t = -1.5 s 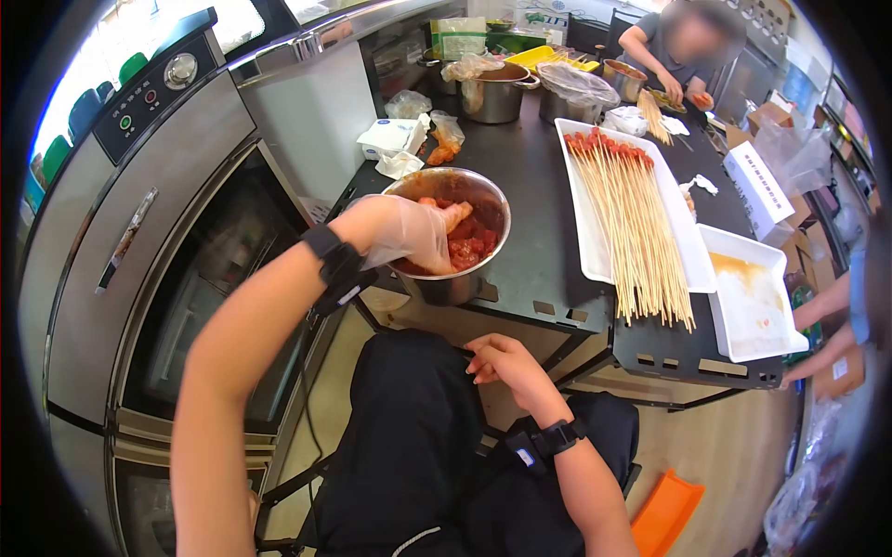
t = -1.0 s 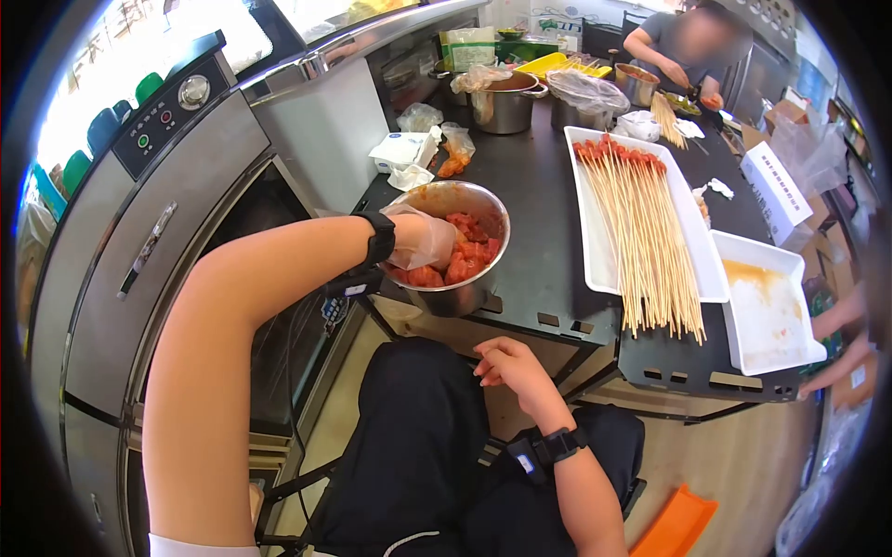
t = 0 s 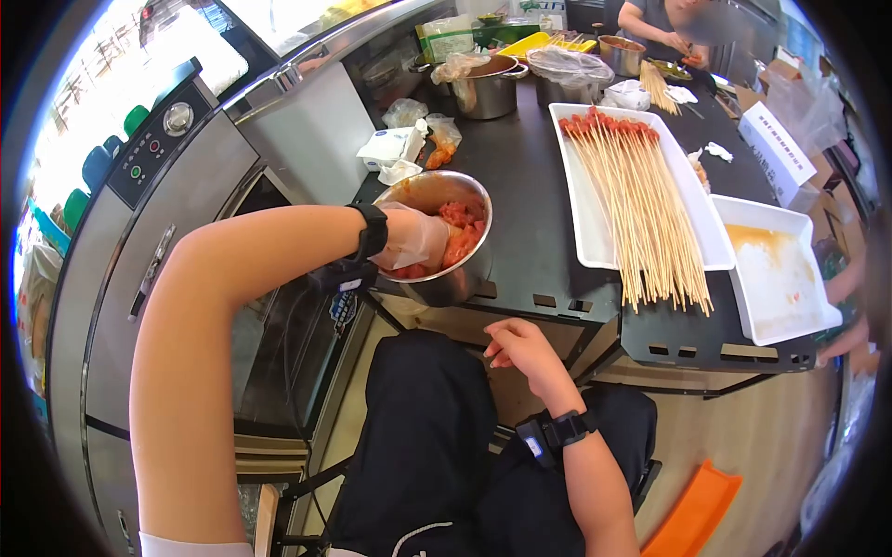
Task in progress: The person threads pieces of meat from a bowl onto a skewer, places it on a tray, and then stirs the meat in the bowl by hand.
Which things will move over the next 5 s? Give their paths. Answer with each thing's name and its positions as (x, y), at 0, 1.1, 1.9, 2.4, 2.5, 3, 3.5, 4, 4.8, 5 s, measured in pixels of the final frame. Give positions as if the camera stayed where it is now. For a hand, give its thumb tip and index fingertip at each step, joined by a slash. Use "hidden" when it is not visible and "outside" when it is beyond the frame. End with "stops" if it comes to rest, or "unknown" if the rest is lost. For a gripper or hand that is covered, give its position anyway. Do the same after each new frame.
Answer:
left hand: (422, 268)/(410, 255) (444, 260)/(458, 253) (449, 267)/(456, 256) (425, 235)/(421, 229) (423, 247)/(452, 222) (432, 267)/(440, 253) (392, 223)/(405, 221) (430, 264)/(437, 263) (392, 261)/(398, 266) (431, 259)/(441, 259)
right hand: (495, 331)/(487, 333) (488, 336)/(480, 340) (494, 339)/(486, 341) (488, 336)/(482, 338) (489, 336)/(483, 338) (486, 341)/(482, 347) (491, 343)/(487, 347) (478, 344)/(475, 348) (480, 348)/(476, 352) (488, 341)/(483, 347)

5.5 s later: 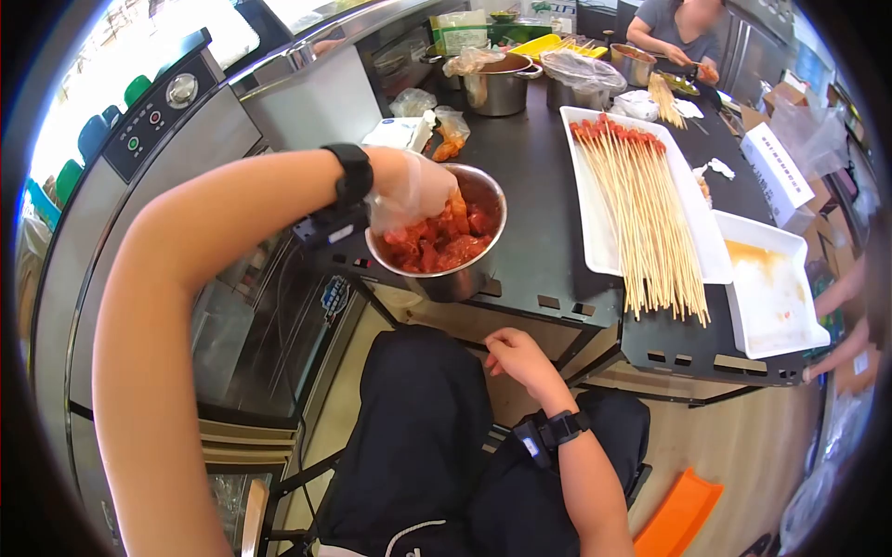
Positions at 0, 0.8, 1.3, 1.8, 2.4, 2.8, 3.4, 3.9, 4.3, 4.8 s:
marinated red meat chunks: (439, 237) (442, 255) (457, 239) (440, 241) (451, 249) (445, 242) (447, 241) (456, 241) (450, 245) (439, 246)
left hand: (395, 209)/(398, 213) (427, 229)/(421, 223) (422, 272)/(430, 265) (412, 223)/(412, 220) (438, 246)/(439, 250) (413, 255)/(413, 258) (427, 241)/(420, 232) (404, 243)/(416, 246) (418, 244)/(415, 239) (437, 241)/(442, 234)
right hand: (489, 341)/(485, 348) (476, 344)/(473, 349) (477, 349)/(475, 355) (480, 351)/(477, 356) (477, 345)/(475, 351) (473, 352)/(472, 358) (480, 346)/(479, 352) stops

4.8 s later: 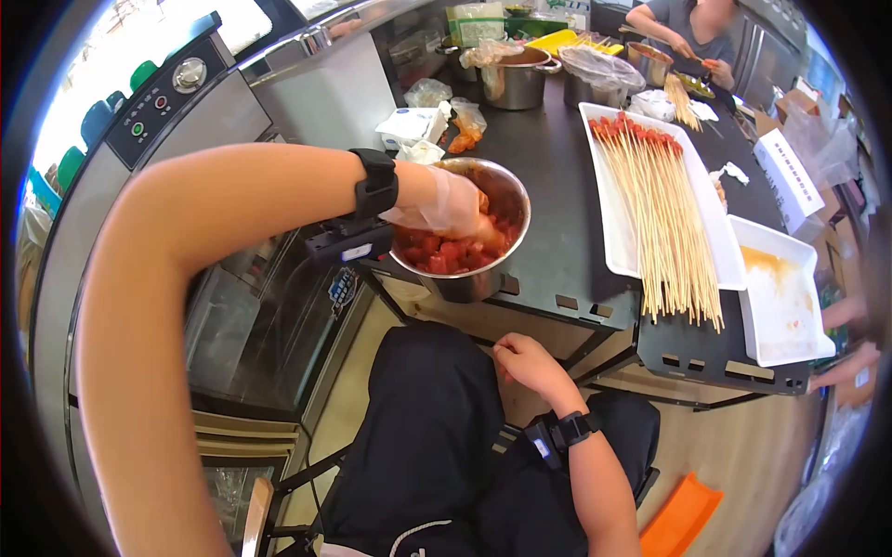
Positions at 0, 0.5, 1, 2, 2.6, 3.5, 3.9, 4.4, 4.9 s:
stainless steel pot: (460, 230) (460, 230) (460, 230) (460, 230) (459, 227) (475, 196) (476, 197) (459, 212) (459, 212)
marinated red meat chunks: (457, 241) (472, 237) (469, 240) (469, 236) (462, 230) (479, 198) (491, 199) (451, 214) (465, 222)
left hand: (455, 236)/(461, 229) (436, 245)/(435, 238) (435, 239)/(462, 265) (428, 247)/(450, 241) (443, 212)/(466, 214) (454, 198)/(459, 196) (482, 216)/(483, 217) (455, 194)/(469, 199) (432, 214)/(435, 219)

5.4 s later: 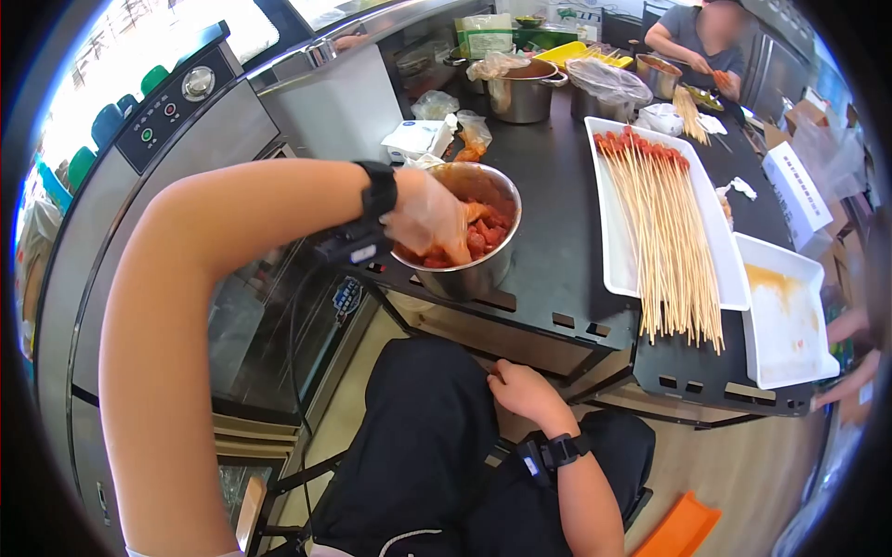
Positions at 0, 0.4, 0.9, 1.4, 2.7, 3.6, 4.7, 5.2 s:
marinated red meat chunks: (466, 234) (473, 235) (465, 240) (465, 241) (470, 239) (450, 239) (458, 249) (455, 256)
left hand: (428, 245)/(456, 259) (424, 252)/(434, 248) (438, 246)/(456, 246) (441, 249)/(443, 243) (432, 251)/(444, 262) (427, 218)/(458, 220) (435, 227)/(459, 242) (433, 229)/(453, 242)

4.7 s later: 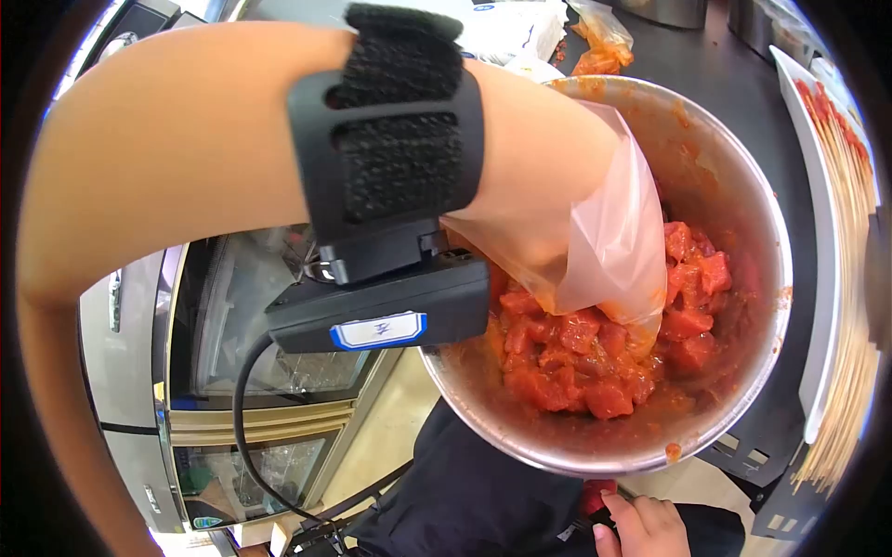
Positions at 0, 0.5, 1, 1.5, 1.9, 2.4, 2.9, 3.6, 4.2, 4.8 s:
stainless steel pot: (606, 276) (606, 276) (606, 276) (606, 276) (606, 276) (606, 276) (568, 210) (563, 176) stops
marinated red meat chunks: (613, 329) (604, 353) (604, 338) (603, 312) (616, 297) (615, 264) (582, 242) (646, 221) (570, 221) (561, 253)
left hand: (564, 263)/(614, 293) (557, 269)/(600, 295) (551, 265)/(588, 292) (553, 266)/(575, 278) (555, 249)/(548, 235) (554, 291)/(601, 284) (513, 234)/(522, 223) (631, 270)/(622, 243) (494, 259)/(501, 243) (508, 278)/(505, 256)
right hand: (607, 534)/(612, 500) (596, 552)/(603, 516) (604, 541)/(609, 506) unknown

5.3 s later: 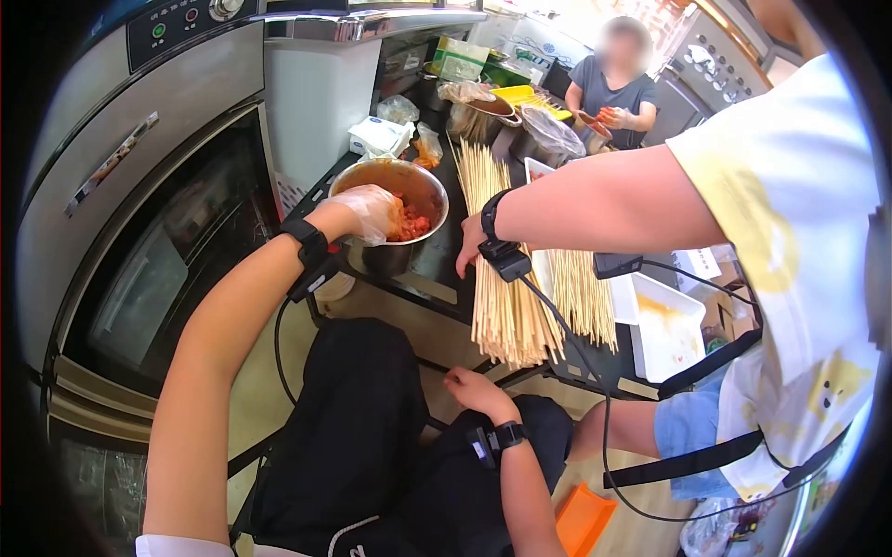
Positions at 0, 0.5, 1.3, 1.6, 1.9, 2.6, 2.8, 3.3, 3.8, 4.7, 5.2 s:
marinated red meat chunks: (407, 223) (405, 223) (405, 225) (403, 224) (403, 225) (403, 226) (403, 224) (401, 218) (396, 221) (387, 214) (388, 215)
single bamboo skewer: hidden hidden (511, 263) (511, 270) (508, 279) (498, 276) (498, 273) (493, 279) (505, 267) (528, 219) (451, 252)
left hand: (383, 227)/(380, 227) (377, 227)/(376, 223) (384, 220)/(381, 217) (386, 211)/(378, 207) (395, 211)/(384, 207) (397, 208)/(384, 207) (403, 209)/(385, 202) (401, 206)/(390, 206) (400, 204)/(389, 205) (382, 195)/(379, 197) (395, 190)/(389, 192)
right hand: (446, 380)/(447, 376) (446, 368)/(447, 368) (492, 279)/(504, 284) (510, 282)/(516, 293) (519, 330)/(524, 342) (496, 258)/(501, 259) (496, 251)/(503, 256) (489, 253)/(490, 259) (501, 248)/(501, 249) (506, 293)/(505, 267) (453, 317)/(435, 315)

